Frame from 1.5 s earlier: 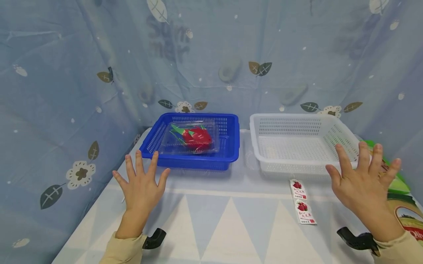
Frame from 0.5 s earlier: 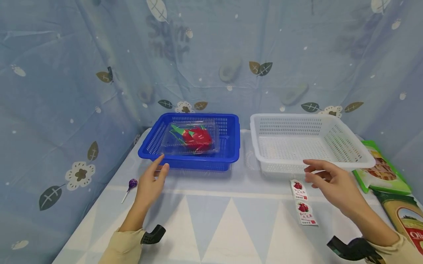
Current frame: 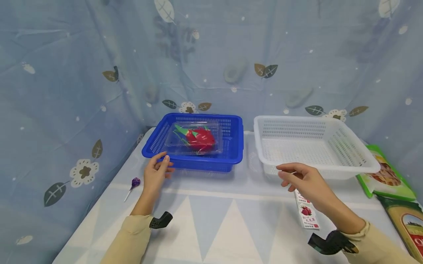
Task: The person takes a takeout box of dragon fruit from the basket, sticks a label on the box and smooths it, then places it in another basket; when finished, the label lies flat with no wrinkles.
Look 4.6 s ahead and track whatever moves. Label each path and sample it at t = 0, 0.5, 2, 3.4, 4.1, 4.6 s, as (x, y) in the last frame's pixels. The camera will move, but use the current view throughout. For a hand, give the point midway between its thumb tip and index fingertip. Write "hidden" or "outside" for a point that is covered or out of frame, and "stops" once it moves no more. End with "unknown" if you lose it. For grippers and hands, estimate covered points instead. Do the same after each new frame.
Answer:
right hand: (278, 170) (264, 163) (214, 124) (204, 132) (202, 130) (205, 127)

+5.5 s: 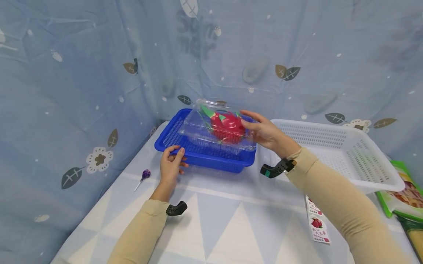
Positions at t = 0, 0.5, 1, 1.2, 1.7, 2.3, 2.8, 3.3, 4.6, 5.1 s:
clear plastic box of dragon fruit: (219, 126) (238, 138) (249, 158) (251, 173) (257, 200) (253, 222) (252, 220) (253, 212) stops
right hand: (239, 117) (263, 128) (279, 151) (281, 166) (284, 192) (279, 212) (275, 211) (274, 204) (313, 200) (316, 213)

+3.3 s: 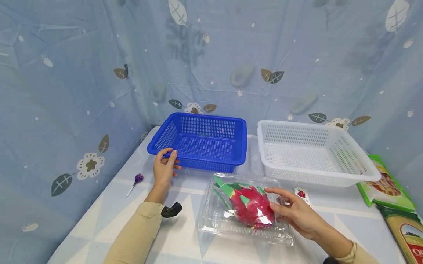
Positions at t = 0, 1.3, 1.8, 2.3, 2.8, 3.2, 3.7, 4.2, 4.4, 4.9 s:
dragon fruit label sticker: (308, 220) (308, 220) (308, 220) (310, 224) (312, 225) (312, 228) (327, 260) (293, 263) outside (265, 261)
white backing strip with label: (303, 197) (303, 197) (303, 197) (314, 213) (317, 217) (323, 221) (340, 256) outside outside outside
left hand: (171, 150) (170, 150) (169, 153) (168, 159) (183, 169) (215, 196) (253, 240) outside outside (263, 262)
right hand: (265, 199) (300, 194) (305, 206) (304, 209) (304, 211) (310, 211) (319, 241) outside (279, 263) (268, 259)

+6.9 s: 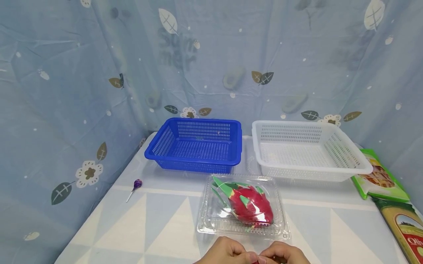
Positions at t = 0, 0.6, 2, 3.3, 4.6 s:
dragon fruit label sticker: hidden (257, 257) (267, 249) (267, 247) (266, 238)
white backing strip with label: hidden (249, 258) (178, 244) (181, 206) hidden
left hand: (251, 263) (239, 260) (188, 233) (180, 204) (203, 189)
right hand: (258, 262) (263, 255) (267, 237) (272, 241) (269, 232)

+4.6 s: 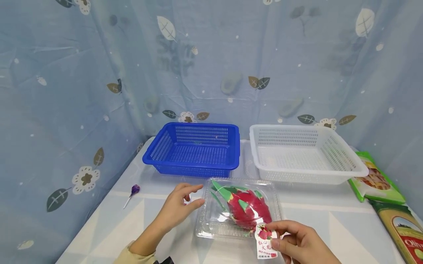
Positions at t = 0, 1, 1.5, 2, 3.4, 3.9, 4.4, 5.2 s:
dragon fruit label sticker: (265, 241) (258, 202) (248, 196) (244, 198) (253, 198) (254, 200) stops
left hand: (202, 193) (235, 190) (235, 185) (234, 187) (233, 192) (239, 196) (247, 203) (246, 199)
right hand: (268, 236) (262, 201) (251, 195) (246, 196) (255, 194) (255, 196) stops

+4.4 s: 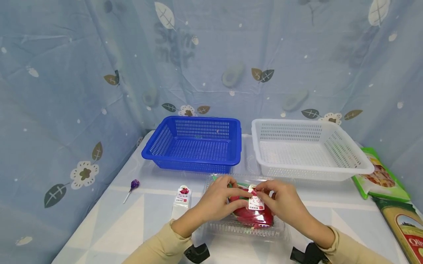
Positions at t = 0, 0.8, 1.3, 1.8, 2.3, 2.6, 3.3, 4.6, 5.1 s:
left hand: (248, 202) (248, 197) (249, 196) (253, 197) (253, 198) (254, 199) (254, 199) (229, 186) (209, 186)
right hand: (254, 194) (254, 194) (254, 197) (258, 201) (259, 203) (259, 204) (260, 203) (297, 180) (312, 172)

